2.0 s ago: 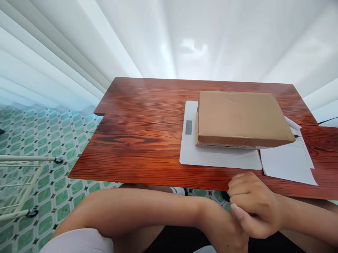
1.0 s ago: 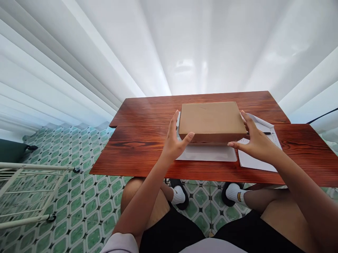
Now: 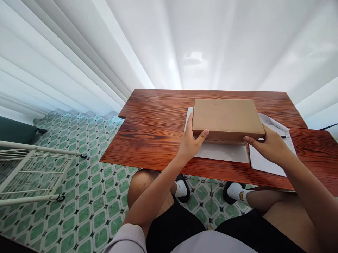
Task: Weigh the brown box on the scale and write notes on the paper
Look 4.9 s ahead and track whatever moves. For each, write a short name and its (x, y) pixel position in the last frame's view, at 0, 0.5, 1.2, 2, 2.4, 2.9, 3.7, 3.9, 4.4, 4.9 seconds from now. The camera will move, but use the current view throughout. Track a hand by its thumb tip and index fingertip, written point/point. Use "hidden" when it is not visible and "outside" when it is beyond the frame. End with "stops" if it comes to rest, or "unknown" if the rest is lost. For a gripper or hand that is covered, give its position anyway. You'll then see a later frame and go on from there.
brown cardboard box: (227, 120) (204, 111) (161, 112) (158, 119) (155, 119) (151, 120) stops
black pen: (283, 137) (283, 137) (283, 137) (283, 137) (283, 137) (283, 137) (283, 137) (271, 134) (285, 129) (318, 146)
left hand: (209, 128)/(192, 111) (182, 121)/(167, 105) (129, 121)/(122, 113) (128, 129)/(122, 122) (125, 129)/(99, 114) (182, 137)/(188, 126) (294, 198)/(316, 207) (282, 197)/(316, 207) (281, 196)/(307, 193) (281, 195)/(306, 192)
right hand: (243, 135)/(245, 125) (217, 126)/(223, 116) (172, 123)/(176, 112) (166, 128)/(170, 113) (168, 128)/(173, 110) (225, 113)/(221, 106) (281, 137)/(275, 129) (280, 136)/(275, 130) (288, 134)/(288, 133) (280, 138)/(282, 145)

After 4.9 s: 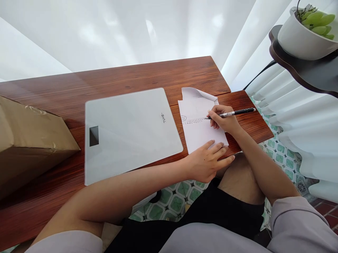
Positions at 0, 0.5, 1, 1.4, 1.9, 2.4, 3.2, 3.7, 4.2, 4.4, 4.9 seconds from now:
black pen: (231, 114) (227, 115) (227, 114) (227, 114) (227, 114) (220, 117) (212, 119) stops
left hand: (218, 168)/(233, 156) (217, 169)/(232, 157) (217, 169)/(232, 157) (217, 168)/(232, 157) (217, 168)/(231, 156) (217, 167)/(232, 156) (220, 167)/(237, 161) (212, 167)/(225, 163) (79, 175)/(75, 157) outside outside
right hand: (207, 112)/(211, 119) (204, 113)/(211, 120) (206, 113)/(212, 121) (206, 114)/(213, 120) (207, 114)/(213, 121) (216, 106)/(217, 104) (212, 105)/(204, 109) (204, 108)/(201, 111) (194, 114)/(190, 116) (185, 117)/(181, 118) (74, 131)/(66, 126)

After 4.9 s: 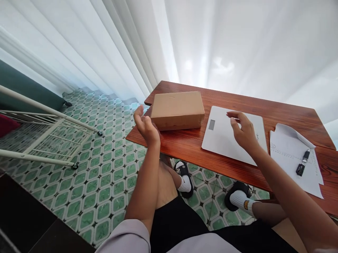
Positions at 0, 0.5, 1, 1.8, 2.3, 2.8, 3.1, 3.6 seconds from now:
brown cardboard box: (177, 110) (180, 111) (180, 111) (181, 107) (211, 103) (242, 114) (251, 119) (251, 124)
left hand: (148, 117)/(142, 107) (152, 114)/(150, 109) (154, 114)/(156, 109) (154, 115)/(157, 109) (182, 116)/(181, 108) (207, 127)/(215, 118) (212, 132)/(221, 120) (213, 134)/(220, 121)
right hand: (232, 119)/(227, 115) (201, 108)/(198, 105) (199, 110)/(198, 108) (204, 109)/(200, 105) (239, 111)/(234, 103) (284, 128)/(265, 122) (296, 134)/(275, 130) (296, 138)/(278, 140)

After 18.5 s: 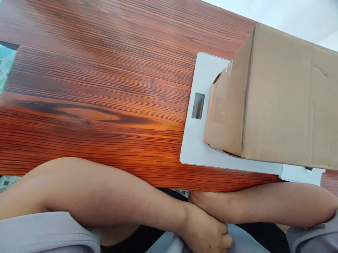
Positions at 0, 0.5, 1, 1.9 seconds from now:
left hand: (214, 247)/(209, 248) (210, 252)/(207, 246) outside unknown

